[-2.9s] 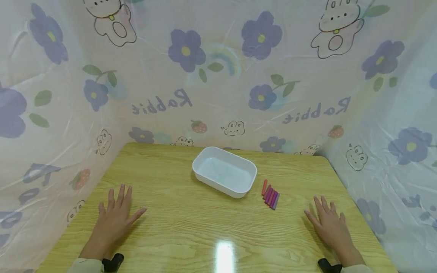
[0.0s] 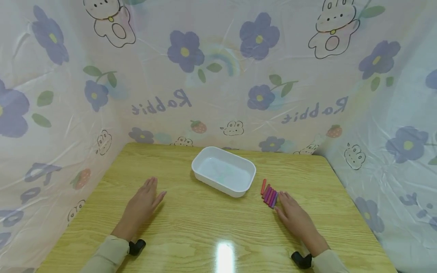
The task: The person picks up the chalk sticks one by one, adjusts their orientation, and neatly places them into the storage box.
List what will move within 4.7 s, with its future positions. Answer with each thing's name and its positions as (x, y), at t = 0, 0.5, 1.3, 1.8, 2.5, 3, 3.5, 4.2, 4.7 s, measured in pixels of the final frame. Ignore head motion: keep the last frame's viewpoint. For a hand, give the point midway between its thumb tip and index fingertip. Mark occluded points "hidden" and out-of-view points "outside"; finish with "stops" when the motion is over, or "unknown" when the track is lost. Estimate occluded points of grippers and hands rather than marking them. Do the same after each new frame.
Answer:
left hand: (160, 189) (166, 187) (175, 186) unknown
right hand: (280, 202) (274, 201) (264, 200) (258, 198) (253, 197) (250, 198) (248, 198) unknown

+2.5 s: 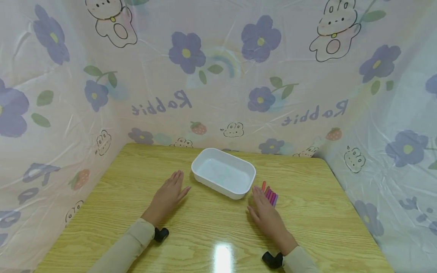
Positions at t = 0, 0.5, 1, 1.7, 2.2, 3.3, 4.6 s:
left hand: (186, 182) (191, 179) (194, 175) (201, 170) unknown

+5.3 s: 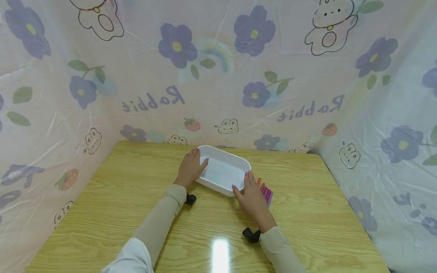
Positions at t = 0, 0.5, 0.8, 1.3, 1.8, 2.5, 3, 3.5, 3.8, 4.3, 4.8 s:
white plastic storage box: (220, 171) (219, 172) (219, 173) (218, 176) (217, 178) (215, 182) (214, 185) (214, 187) (213, 187) stops
left hand: (205, 154) (203, 156) (202, 158) (200, 161) (198, 164) (194, 171) (193, 175) (192, 177) stops

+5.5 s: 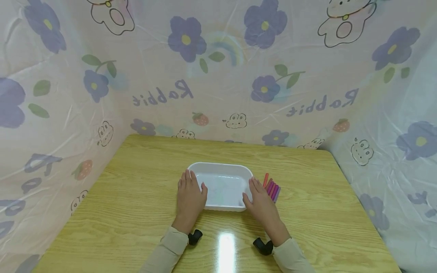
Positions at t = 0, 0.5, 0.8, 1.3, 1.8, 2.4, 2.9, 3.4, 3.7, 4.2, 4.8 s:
left hand: (199, 178) (198, 179) (197, 180) (197, 179) (197, 180) (202, 188) (200, 190) stops

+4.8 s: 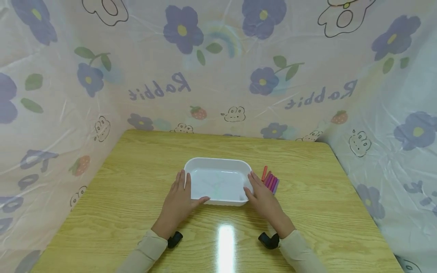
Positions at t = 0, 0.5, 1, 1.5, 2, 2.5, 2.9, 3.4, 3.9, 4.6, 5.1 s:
orange-red chalk stick: (264, 174) (264, 174) (264, 174) (264, 174) (264, 175) (259, 173) (259, 172) (258, 172) (258, 172) (261, 167) (263, 163)
right hand: (249, 182) (259, 178) (270, 175) (270, 169) (266, 171) (263, 173) (262, 173) (261, 173) (260, 173) (263, 168) (263, 162)

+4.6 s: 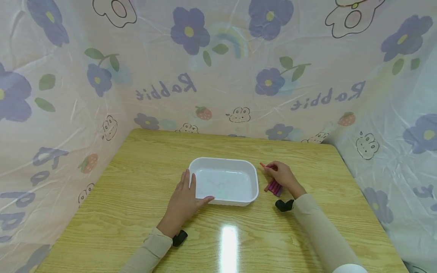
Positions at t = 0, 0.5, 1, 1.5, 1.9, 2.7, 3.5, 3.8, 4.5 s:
orange-red chalk stick: (266, 168) (267, 164) (265, 162) (259, 163) (253, 164) (240, 169) (229, 172) (224, 172) (216, 171)
right hand: (268, 169) (268, 163) (267, 160) (261, 161) (255, 162) (241, 168) (230, 171) (224, 171) (217, 171)

